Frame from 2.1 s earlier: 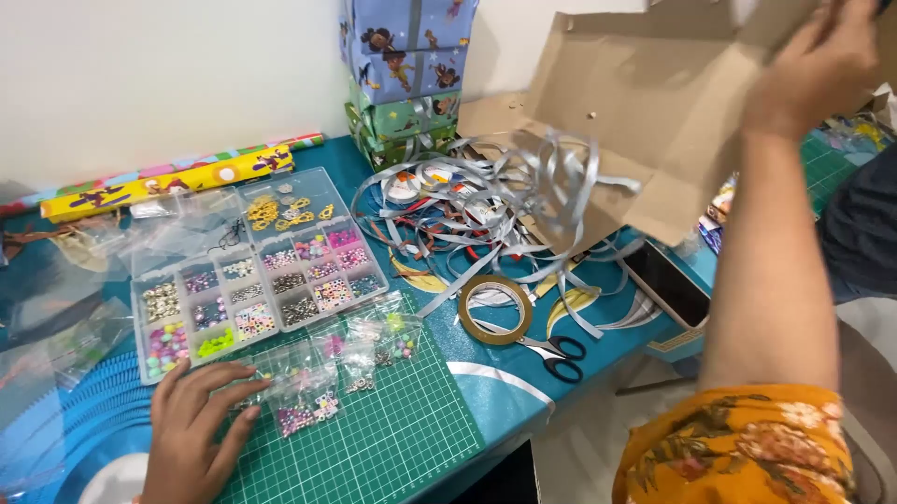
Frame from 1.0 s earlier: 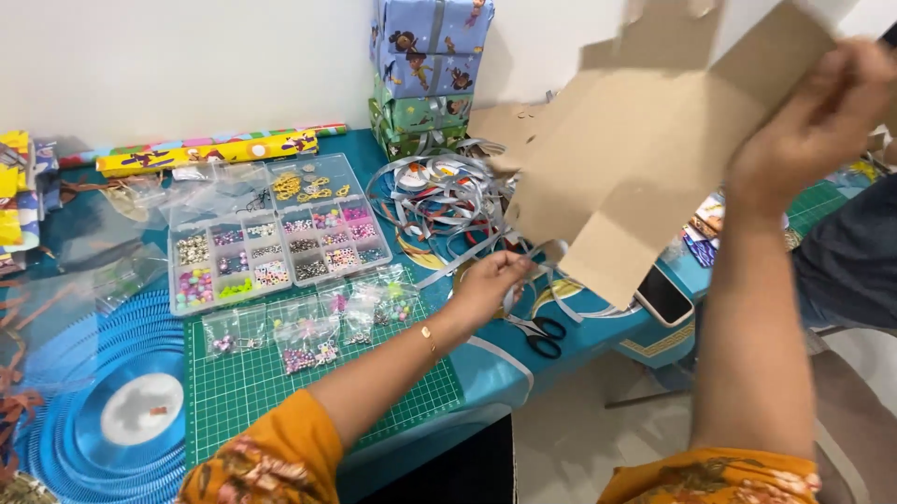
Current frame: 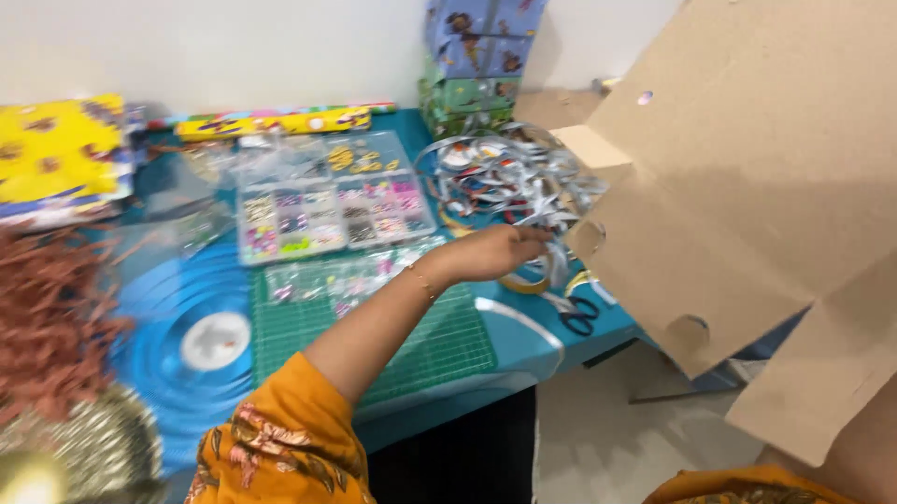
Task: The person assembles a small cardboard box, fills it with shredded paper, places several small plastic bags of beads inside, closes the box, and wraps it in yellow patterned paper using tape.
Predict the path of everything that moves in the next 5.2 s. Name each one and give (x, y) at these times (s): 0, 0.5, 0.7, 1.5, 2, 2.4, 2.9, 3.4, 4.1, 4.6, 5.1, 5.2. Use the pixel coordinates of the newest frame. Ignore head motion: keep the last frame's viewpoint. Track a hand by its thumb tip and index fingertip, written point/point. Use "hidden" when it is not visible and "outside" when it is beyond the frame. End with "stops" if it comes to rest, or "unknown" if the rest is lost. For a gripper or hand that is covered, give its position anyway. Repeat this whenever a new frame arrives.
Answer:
small brown cardboard box: (750, 210) (333, 293) (292, 305) (274, 307) (273, 303) (273, 310) (279, 325) (277, 326) (280, 321) (277, 315) (285, 318) (285, 317)
tangled silver ribbon: (533, 189) (493, 197) stops
left hand: (541, 249)/(550, 242) (180, 338)/(203, 300) (192, 378)/(145, 348) (374, 393)/(363, 339) (364, 374)/(365, 362) (367, 364)/(377, 360) (386, 367)/(392, 367) (392, 380)/(392, 371) (295, 406)/(294, 377) (268, 376)/(261, 373) (285, 382)/(286, 379) (290, 384)/(293, 379)
right hand: (837, 167)/(867, 160) (545, 192)/(539, 184) (454, 201)/(456, 182) (384, 360)/(381, 351) (367, 427)/(360, 405) (396, 388)/(383, 392) (405, 371)/(398, 378) (410, 372)/(409, 359) (362, 392)/(370, 363) (332, 377)/(325, 379) (340, 378)/(334, 384) (340, 378)/(336, 386)

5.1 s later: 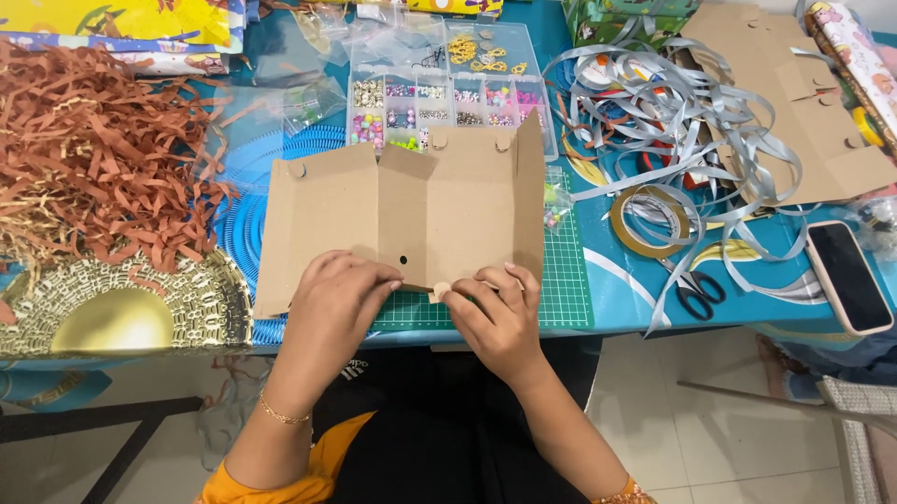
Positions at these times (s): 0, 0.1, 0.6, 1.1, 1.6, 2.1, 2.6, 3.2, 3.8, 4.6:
small brown cardboard box: (406, 217) (407, 216) (428, 205) (433, 206) (428, 209) (442, 203) stops
left hand: (397, 282)/(398, 278) (402, 284)/(406, 280) (448, 270)/(447, 270) (450, 275)/(448, 273) (428, 282)/(436, 273) (446, 274)/(454, 264) (445, 267)/(452, 256) (444, 268)/(443, 271) (448, 268)/(451, 267) (450, 260)/(447, 257)
right hand: (449, 291)/(443, 296) (448, 291)/(445, 298) (447, 291)/(447, 297) (447, 289)/(448, 298) (450, 286)/(447, 295) (458, 280)/(457, 288) (457, 283)/(457, 290) (461, 281)/(459, 289) (462, 278)/(463, 295) (462, 280)/(467, 275)

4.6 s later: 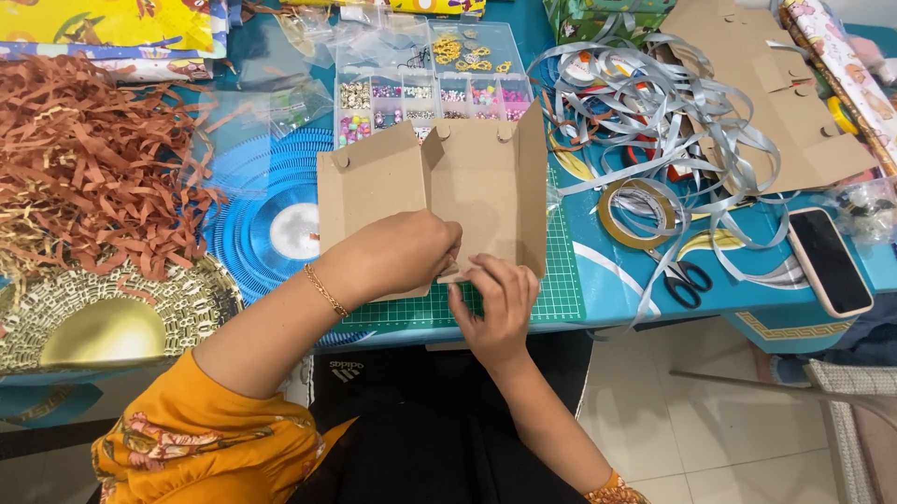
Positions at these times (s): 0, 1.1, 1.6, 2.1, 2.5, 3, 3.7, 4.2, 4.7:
small brown cardboard box: (435, 196) (432, 202) (483, 199) (466, 202) (463, 206) (468, 200) stops
left hand: (443, 258)/(440, 255) (441, 280)/(443, 269) (356, 192)/(377, 166) (496, 323)/(486, 286) (439, 290)/(438, 284) (440, 288)/(431, 259) (427, 287)/(421, 290) (427, 305)/(428, 281) (439, 295)/(428, 279)
right hand: (456, 277)/(460, 271) (542, 257)/(547, 216) (489, 367)/(504, 333) (488, 340)/(483, 317) (472, 326)/(464, 322) (442, 309)/(436, 311) (436, 295)/(435, 302) (441, 290)/(434, 280) (493, 290)/(483, 278)

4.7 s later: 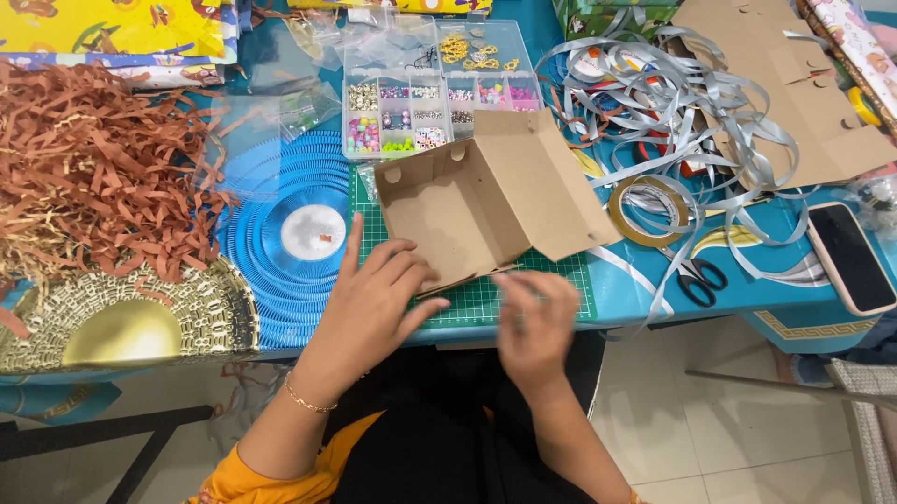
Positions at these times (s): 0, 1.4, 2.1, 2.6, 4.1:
small brown cardboard box: (484, 200) (484, 202) (478, 208) (472, 212) (473, 219)
left hand: (449, 296)/(437, 280) (518, 271)/(520, 265) (501, 264)/(498, 263) (500, 268)/(495, 267) (407, 223)/(386, 192)
right hand: (503, 291)/(492, 279) (521, 287)/(521, 277) (515, 284)/(527, 274) (510, 285)/(523, 268) (550, 257)/(550, 239)

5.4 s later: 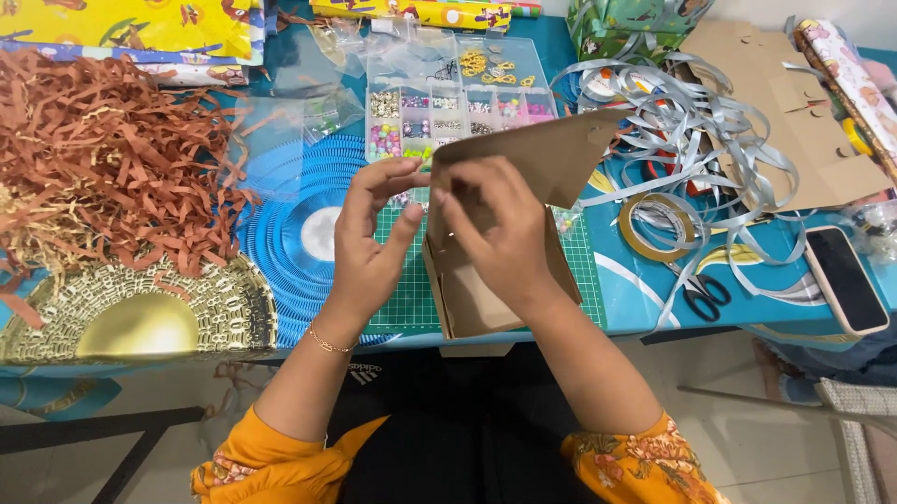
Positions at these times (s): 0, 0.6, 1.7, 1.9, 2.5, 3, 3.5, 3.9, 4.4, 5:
small brown cardboard box: (516, 217) (513, 223) (520, 234) (519, 235) (525, 234) (534, 230) (513, 226) (496, 231) (469, 229) (463, 236)
left hand: (425, 208)/(417, 170) (428, 208)/(426, 181) (456, 227)/(451, 225) (455, 224)/(447, 228) (466, 231)/(462, 228) (475, 247)/(467, 224) (430, 199)/(434, 173) (451, 208)/(439, 189) (557, 200)/(541, 200) (530, 205)/(524, 204)
right hand: (437, 197)/(447, 169) (441, 194)/(448, 199) (486, 233)/(485, 228) (480, 239)/(485, 240) (489, 238)/(486, 230) (485, 227)/(484, 218) (591, 180)/(612, 155) (600, 168)/(598, 156) (571, 193)/(569, 184) (566, 200)/(557, 196)

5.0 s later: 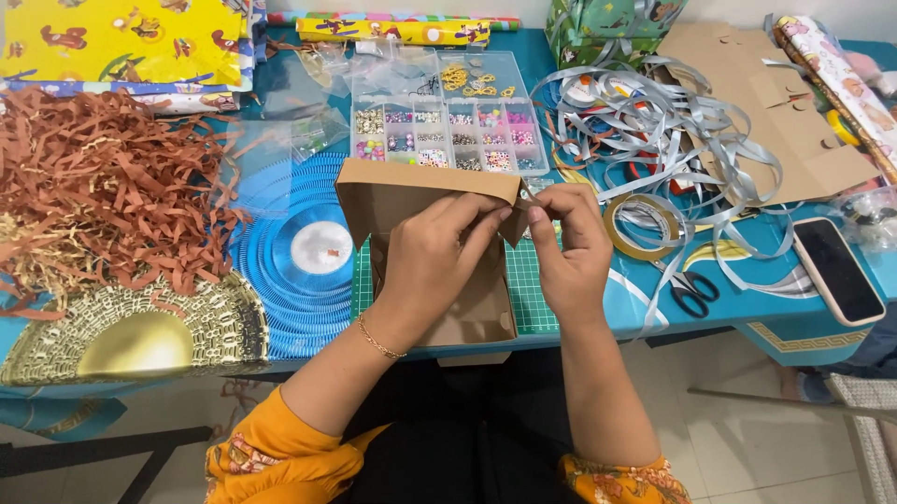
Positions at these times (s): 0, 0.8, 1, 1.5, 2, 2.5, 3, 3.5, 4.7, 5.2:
small brown cardboard box: (435, 245) (433, 250) (434, 251) (436, 252) (463, 244) (469, 241) (452, 240) (427, 237) stops
left hand: (502, 213)/(495, 212) (508, 220)/(510, 215) (510, 219)/(514, 217) (499, 204)/(491, 224) (438, 279)/(452, 256) (428, 253)/(382, 193) (399, 242)/(368, 200) (103, 260)/(60, 242) (140, 169)/(75, 145) (74, 167)/(31, 154)
right hand: (538, 206)/(530, 203) (530, 211)/(528, 212) (527, 213)/(528, 211) (508, 215)/(527, 201) (560, 200)/(578, 182) (540, 201)/(566, 177) (536, 253)/(532, 206) (272, 307)/(228, 240) unknown

